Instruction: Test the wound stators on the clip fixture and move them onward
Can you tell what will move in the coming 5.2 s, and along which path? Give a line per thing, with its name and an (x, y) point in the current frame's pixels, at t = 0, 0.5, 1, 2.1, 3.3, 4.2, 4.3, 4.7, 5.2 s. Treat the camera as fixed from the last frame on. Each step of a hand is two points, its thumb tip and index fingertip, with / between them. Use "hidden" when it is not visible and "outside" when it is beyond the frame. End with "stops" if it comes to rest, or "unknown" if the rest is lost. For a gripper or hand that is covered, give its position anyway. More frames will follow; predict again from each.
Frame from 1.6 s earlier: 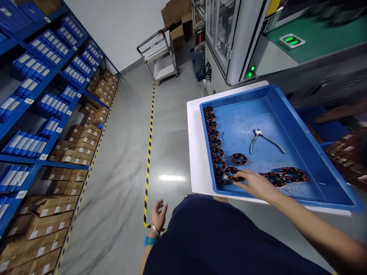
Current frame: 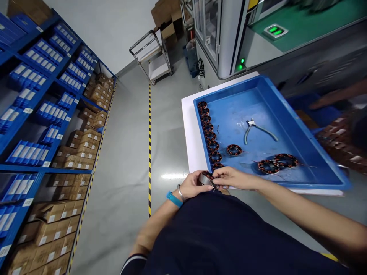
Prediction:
copper-wound black stator: (206, 180) (223, 171) (234, 169) stops
copper-wound black stator: (233, 150) (233, 150) (233, 150) (205, 179) (220, 159) (230, 155) stops
copper-wound black stator: (267, 167) (267, 167) (267, 167) (267, 167) (267, 167) (270, 164) (266, 165) (247, 168) (208, 166)
left hand: (214, 189)/(210, 175) (224, 193)/(211, 166) (203, 184)/(196, 180) (218, 192)/(210, 177) (223, 183)/(206, 155) (216, 185)/(208, 173) (216, 185)/(208, 174) (217, 183)/(208, 168) (201, 189)/(205, 185)
right hand: (211, 181)/(215, 184) (225, 178)/(230, 179) unknown

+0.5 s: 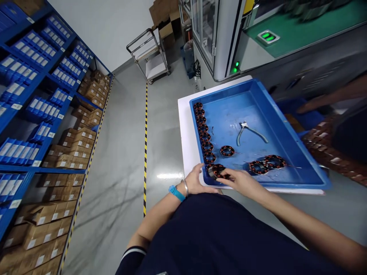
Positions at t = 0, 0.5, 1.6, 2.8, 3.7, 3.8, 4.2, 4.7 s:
copper-wound black stator: (216, 171) (227, 169) stops
copper-wound black stator: (227, 151) (227, 151) (199, 179) (214, 160) (223, 156) stops
copper-wound black stator: (257, 167) (257, 167) (257, 167) (257, 167) (260, 165) (256, 166) (238, 169) (202, 167)
left hand: (217, 193)/(205, 166) (197, 184)/(191, 180) (211, 193)/(203, 177) (216, 183)/(200, 155) (209, 185)/(202, 173) (209, 185)/(202, 174) (210, 183)/(202, 169) (194, 190)/(198, 185)

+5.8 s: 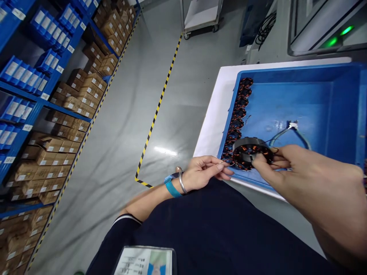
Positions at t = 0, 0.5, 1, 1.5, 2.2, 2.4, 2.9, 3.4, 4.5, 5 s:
copper-wound black stator: (252, 152) (243, 150) (234, 147) (226, 145) (213, 169) (211, 168) (211, 167) (211, 169) (217, 185) (223, 172)
left hand: (229, 166)/(227, 168) (223, 160)/(223, 162) (219, 155)/(222, 158) (232, 166)/(221, 134) (214, 167)/(230, 159) (213, 168)/(230, 160) (211, 168)/(231, 161) (210, 170)/(232, 163) (213, 182)/(244, 171) (215, 170)/(230, 160)

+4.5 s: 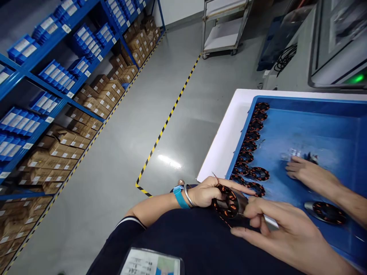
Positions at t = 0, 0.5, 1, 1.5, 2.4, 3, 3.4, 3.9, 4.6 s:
copper-wound black stator: (228, 204) (233, 192) (228, 182) (232, 177) (247, 185) (279, 160) (269, 161) (263, 162) (260, 159)
left hand: (222, 201)/(256, 196) (226, 190)/(241, 182) (224, 180)/(231, 176) (227, 173)/(229, 172) (251, 184)/(246, 178) (233, 179)/(225, 174) (233, 178)/(225, 176) (230, 177)/(223, 177) (218, 172)/(212, 175)
right hand: (230, 226)/(252, 226) (248, 193)/(252, 207) (250, 194)/(257, 187) (240, 199)/(262, 173) (252, 196)/(245, 180) (271, 157)/(283, 157) (306, 182)/(328, 178) (273, 161)/(261, 153) (270, 158)/(259, 156)

